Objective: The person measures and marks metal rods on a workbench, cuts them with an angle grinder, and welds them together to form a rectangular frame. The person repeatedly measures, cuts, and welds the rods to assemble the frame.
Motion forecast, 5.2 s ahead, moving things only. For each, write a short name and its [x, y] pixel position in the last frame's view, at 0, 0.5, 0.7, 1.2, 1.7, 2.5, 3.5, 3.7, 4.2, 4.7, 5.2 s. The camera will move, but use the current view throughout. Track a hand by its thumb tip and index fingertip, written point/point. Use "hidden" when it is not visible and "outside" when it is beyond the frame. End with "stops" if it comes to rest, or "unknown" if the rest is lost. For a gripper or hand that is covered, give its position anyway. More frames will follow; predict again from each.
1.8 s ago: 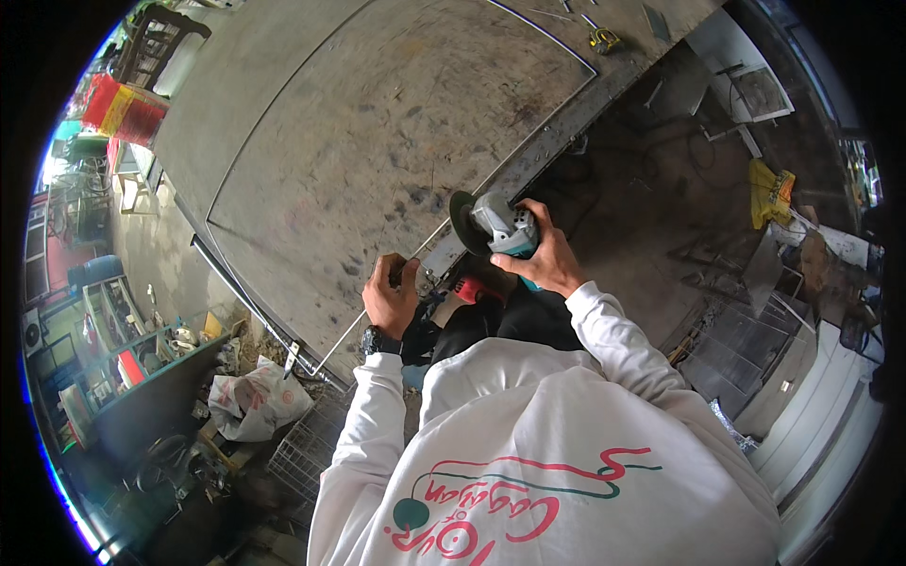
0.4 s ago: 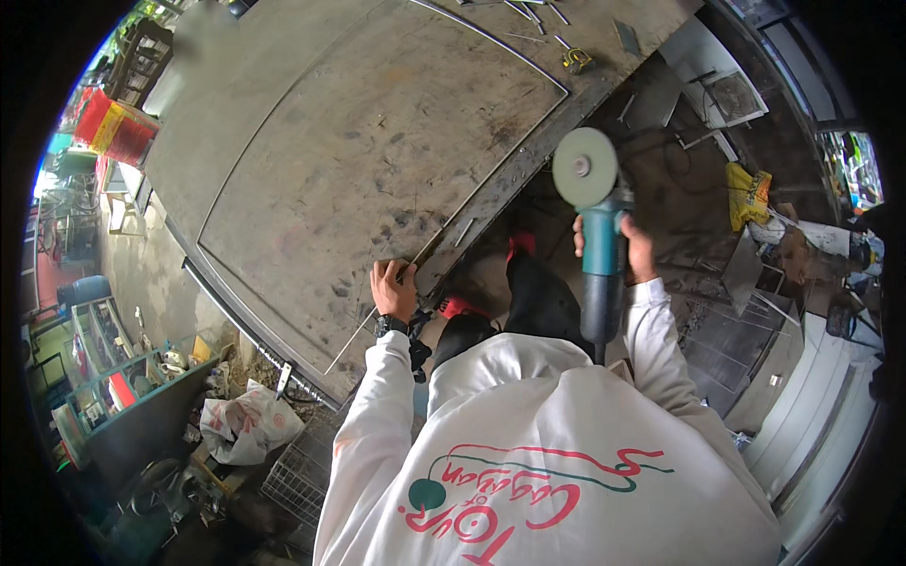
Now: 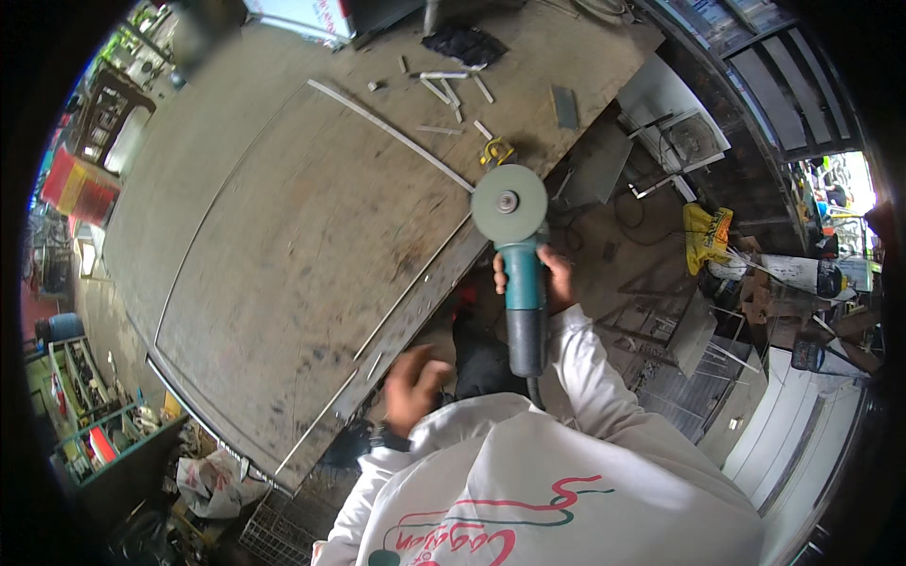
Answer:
teal angle grinder: [520, 262] [525, 140] [522, 110] [529, 94] [530, 105] stops
rectangular metal rod frame: [361, 354] [361, 354] [361, 354] [361, 354] [361, 354] [361, 354] [367, 364] [371, 363] [371, 370] stops
left hand: [445, 369]/[433, 347] [573, 226]/[528, 210] [502, 272]/[477, 266] [374, 404]/[363, 403] [385, 364]/[377, 360] [361, 405]/[343, 388] [356, 391]/[349, 389] [364, 391]/[357, 387] [365, 388]/[358, 386] [366, 385]/[358, 386] [415, 364]/[378, 363]
right hand: [548, 242]/[499, 255] [514, 172]/[527, 164] [521, 137]/[532, 127] [519, 120]/[542, 101] [550, 204]/[560, 203] [475, 280]/[480, 279] [417, 315]/[416, 312] [421, 314]/[419, 310] [422, 315]/[419, 312] [424, 315]/[414, 318] [429, 322]/[411, 323]

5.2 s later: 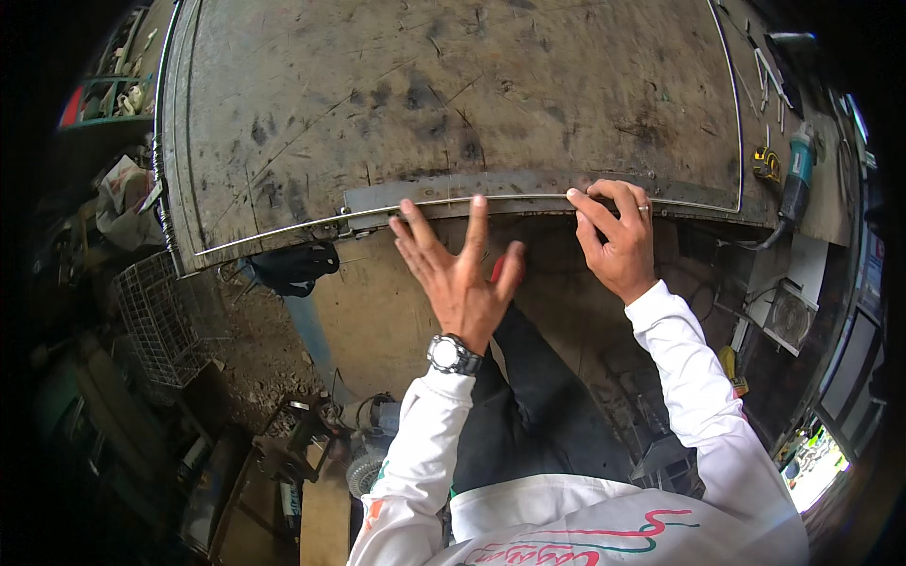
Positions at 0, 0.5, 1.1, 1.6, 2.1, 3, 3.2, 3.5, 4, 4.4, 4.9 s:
rectangular metal rod frame: [467, 198] [485, 197] [476, 184] [471, 195] [476, 186] [458, 146] [441, 173] [461, 188] [470, 187] stops
red and black welding torch: hidden hidden hidden hidden hidden [481, 230] [533, 310] [710, 323] [713, 209] [568, 214] [560, 215]
left hand: [513, 246]/[480, 196] [538, 268]/[504, 195] [511, 267]/[486, 193] [511, 270]/[490, 196] [515, 265]/[492, 191] [495, 253]/[462, 173] [501, 261]/[473, 184] [519, 263]/[501, 192] [530, 258]/[510, 193] stops
right hand: [586, 217]/[574, 196] [579, 246]/[575, 212] [561, 310]/[558, 316] [619, 220]/[608, 213] [609, 223]/[612, 218] [476, 213]/[474, 201] [508, 306]/[515, 292] [700, 326]/[694, 308] [727, 208]/[741, 170] [576, 218]/[577, 171] [564, 221]/[565, 180]

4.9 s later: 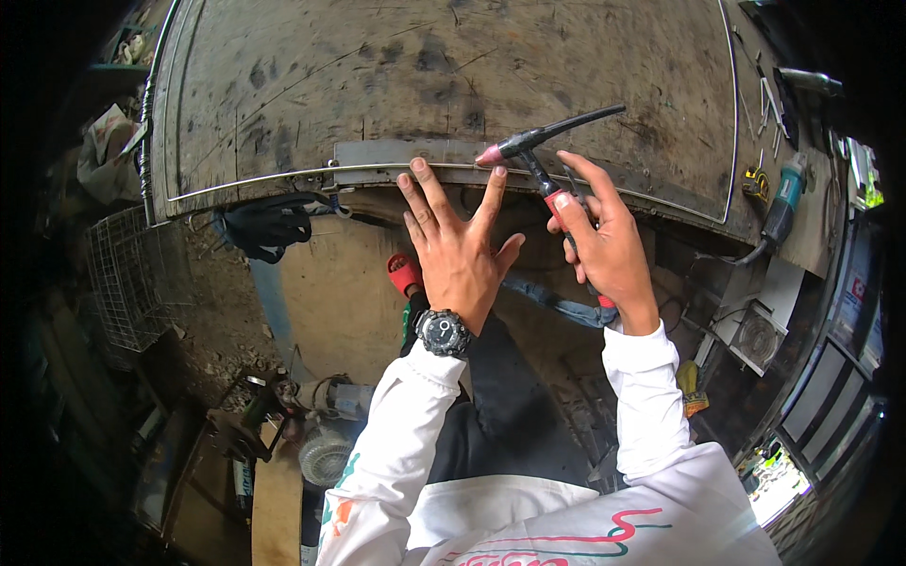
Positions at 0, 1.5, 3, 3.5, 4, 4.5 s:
rectangular metal rod frame: [460, 166] [460, 163] [444, 179] stops
red and black welding torch: [553, 195] [552, 196] [736, 216] [765, 191] [757, 190] [757, 190]
yellow tape measure: [755, 184] [755, 184] [755, 184] [755, 184] [749, 182] [765, 256]
left hand: [513, 238]/[503, 167] [511, 241]/[502, 169] [414, 286]/[408, 270] [385, 258]/[379, 273] [437, 288]/[427, 299] [596, 305]/[587, 291]
right hand: [559, 201]/[562, 162] [559, 202]/[564, 161] [751, 212]/[731, 207] [762, 162]/[751, 169] [731, 195]/[744, 163] [729, 275]/[761, 240]

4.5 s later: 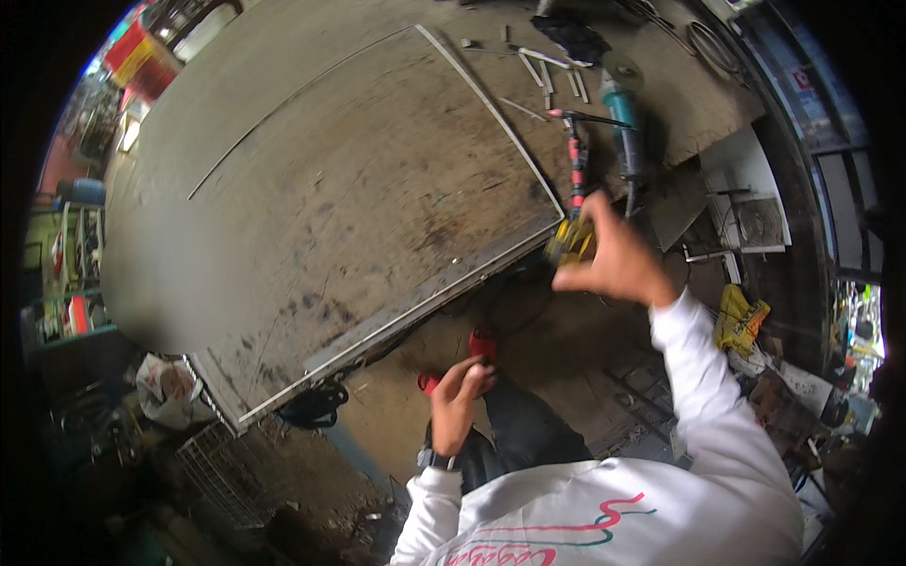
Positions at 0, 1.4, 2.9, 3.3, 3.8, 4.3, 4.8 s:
yellow tape measure: [571, 242] [546, 270] [330, 337] [279, 346] [287, 355] [526, 227] [562, 201]
left hand: [475, 368]/[481, 357] [315, 375]/[306, 364] [260, 377]/[266, 371] [250, 382]/[232, 391] [253, 388]/[237, 390] [241, 396]/[230, 397] [218, 399]/[208, 399]
right hand: [566, 275]/[587, 214] [554, 251]/[540, 253] [333, 356]/[336, 323] [277, 361]/[281, 329] [282, 371]/[288, 340] [517, 246]/[508, 214] [562, 210]/[559, 185]

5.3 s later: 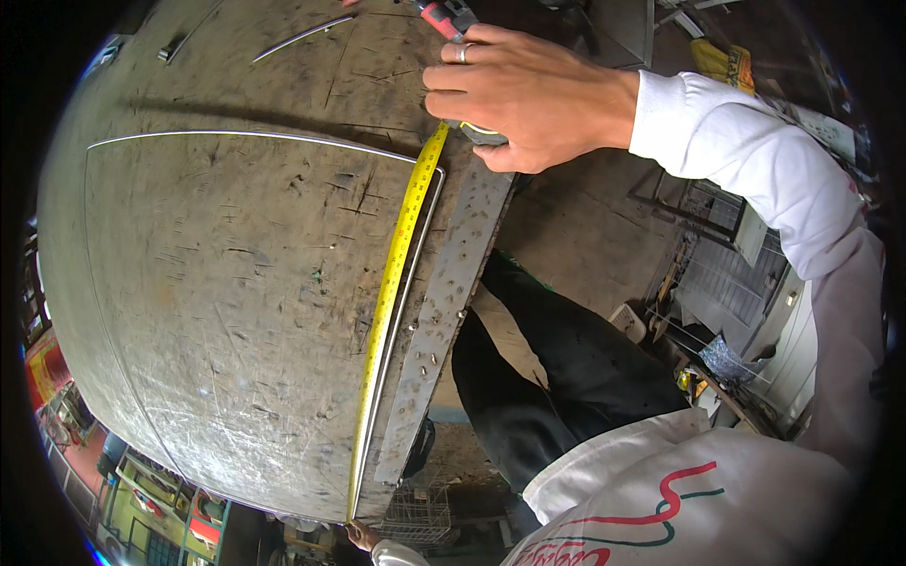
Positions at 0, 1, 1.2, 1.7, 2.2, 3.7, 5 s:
rectangular metal rod frame: [381, 382] [381, 382] [381, 382] [381, 382] [393, 367] [370, 382] [369, 382]
red and black welding torch: [442, 17] [442, 17] [442, 17] [474, 22] [504, 28] [429, 493] [432, 501]
yellow tape measure: [481, 130] [478, 350] [402, 176] [326, 53] [323, 40] stops
left hand: [346, 515]/[338, 518] [356, 486]/[346, 501] [360, 500]/[353, 511] [416, 455]/[403, 452] [376, 452]/[364, 451] [398, 449]/[375, 463] [398, 447]/[375, 465]
right hand: [486, 139]/[455, 107] [448, 331]/[478, 297] [374, 187]/[413, 148] [373, 30]/outside [492, 44]/[503, 30] [446, 445]/[410, 432] [450, 448]/[412, 446]

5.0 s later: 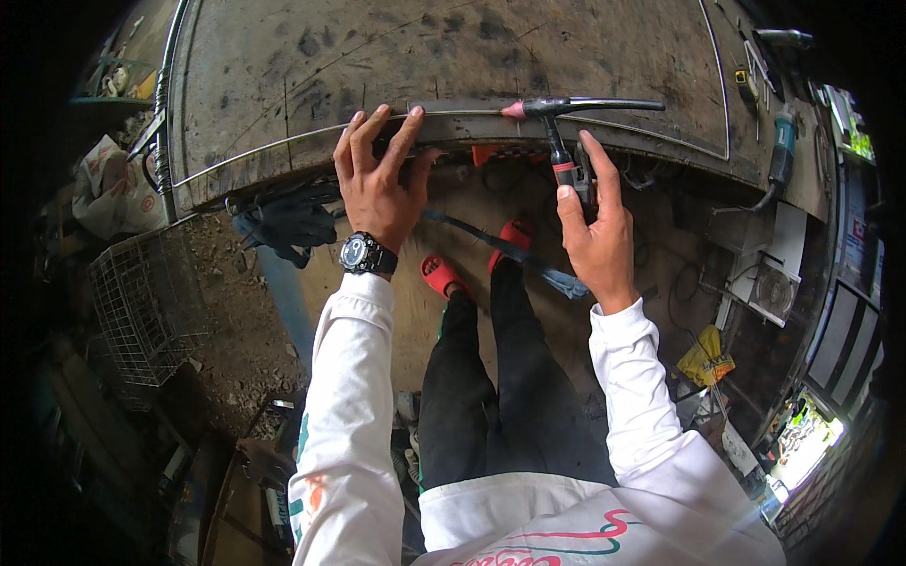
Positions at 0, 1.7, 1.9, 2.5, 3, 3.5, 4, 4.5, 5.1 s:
rectangular metal rod frame: [481, 110] [485, 124] [489, 115] [533, 37] [468, 108] outside [381, 157] [527, 115] [521, 138]
red and black welding torch: [563, 167] [559, 181] [560, 176] [697, 283] [739, 277] [776, 285] [777, 244] [747, 258] [686, 272]
left hand: [428, 154]/[424, 111] [422, 158]/[415, 118] [426, 157]/[416, 115] [220, 50]/[214, 39] unknown
right hand: [566, 192]/[586, 135] [557, 206]/[577, 157] [558, 204]/[586, 154] [687, 286]/[708, 271] [719, 284]/[740, 269] [763, 284]/[777, 275] [766, 250]/[779, 233] [734, 264]/[746, 240] [675, 287]/[694, 258]

